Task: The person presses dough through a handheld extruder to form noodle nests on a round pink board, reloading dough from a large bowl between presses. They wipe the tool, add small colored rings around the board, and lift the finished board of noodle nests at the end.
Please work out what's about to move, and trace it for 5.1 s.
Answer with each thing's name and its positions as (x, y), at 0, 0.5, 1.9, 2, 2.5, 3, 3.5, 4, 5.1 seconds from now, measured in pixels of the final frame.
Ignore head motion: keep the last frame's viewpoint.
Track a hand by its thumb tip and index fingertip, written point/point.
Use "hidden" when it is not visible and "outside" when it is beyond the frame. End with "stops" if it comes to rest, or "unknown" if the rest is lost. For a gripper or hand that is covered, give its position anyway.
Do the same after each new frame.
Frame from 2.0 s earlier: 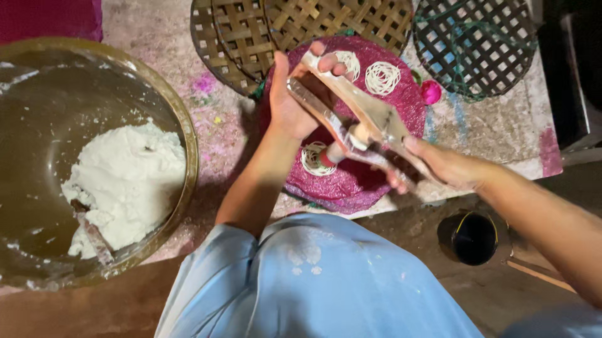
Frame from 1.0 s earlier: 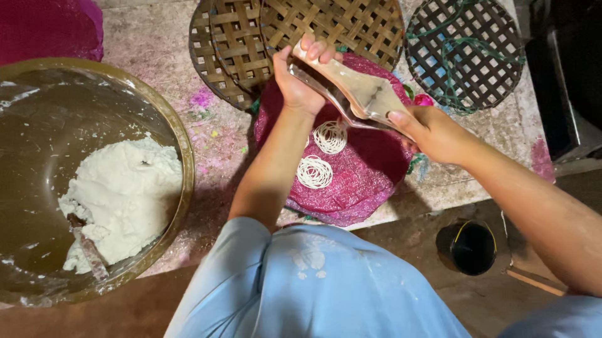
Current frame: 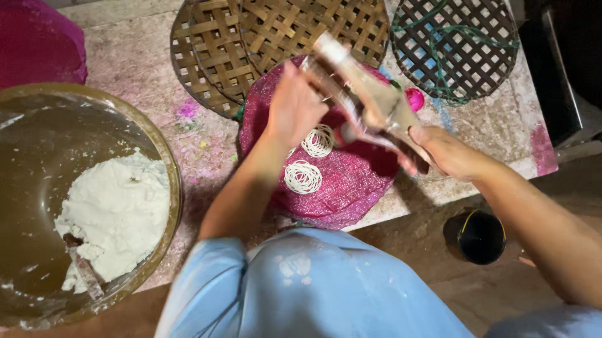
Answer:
handheld dough extruder press: (373, 111) (372, 111) (404, 94) (401, 107) (356, 146) (361, 150) (380, 138) (426, 116) (464, 143)
small pink plastic cup: (413, 99) (413, 99) (413, 99) (413, 99) (413, 99) (413, 99) (413, 99) hidden (391, 90)
left hand: (294, 70)/(322, 75) (304, 42)/(318, 64) (347, 101)/(344, 84) (339, 101)/(343, 92) (286, 94)/(305, 112) (291, 95)/(308, 112) (327, 101)/(355, 114) (316, 152)/(315, 116) (224, 178)/(234, 164)
right hand: (417, 127)/(403, 154) (408, 124)/(411, 152) (432, 120)/(428, 138) (429, 133)/(424, 155) (393, 165)/(393, 173) (396, 164)/(394, 169) (417, 157)/(422, 173) (451, 154)/(441, 167) (385, 100)/(387, 68)

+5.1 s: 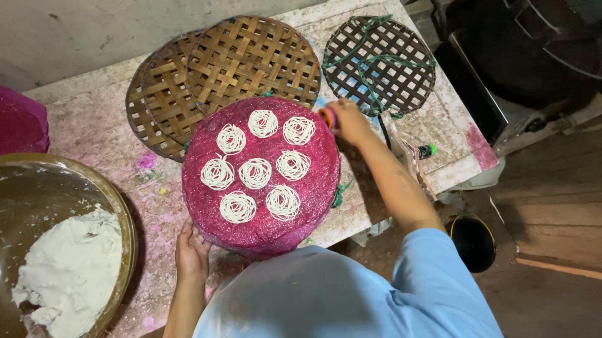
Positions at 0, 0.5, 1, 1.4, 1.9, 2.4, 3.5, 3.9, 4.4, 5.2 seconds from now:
small pink plastic cup: (330, 117) hidden hidden hidden (224, 115) (199, 133) stops
small orange plastic cup: (325, 117) (360, 116) (359, 108) (280, 100) (209, 115) (179, 152) (238, 243) stops
left hand: (185, 221)/(196, 206) (187, 219)/(198, 204) (176, 225)/(185, 209) (167, 226)/(167, 209) (168, 230)/(164, 213) (173, 238)/(170, 220) (201, 216)/(197, 200) (200, 212)/(195, 201) (187, 204)/(185, 193) (190, 213)/(196, 199)
right hand: (326, 126)/(320, 99) (347, 123)/(360, 96) (350, 116)/(366, 88) (281, 107)/(290, 76) (226, 131)/(224, 93) (204, 176)/(200, 135) (340, 184)/(340, 176) (334, 191)/(332, 175) (337, 181)/(336, 163) (346, 202)/(345, 199)

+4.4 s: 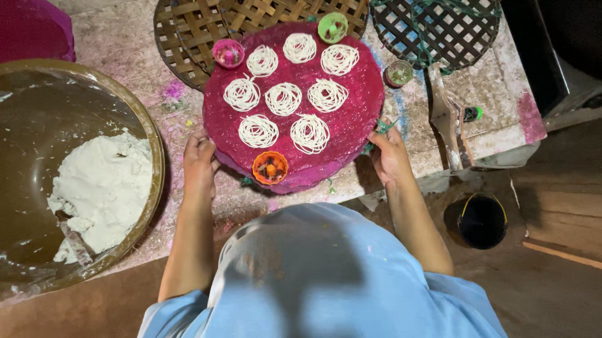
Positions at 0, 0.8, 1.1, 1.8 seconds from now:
round pink mesh-covered board: (293, 105) (297, 112) (295, 112) (383, 56)
left hand: (213, 138)/(211, 127) (215, 148)/(220, 135) (223, 151)/(236, 138) (316, 162)/(323, 168)
right hand: (369, 134)/(370, 115) (373, 158)/(371, 156) (347, 160)/(340, 149) (448, 128)/(444, 106)

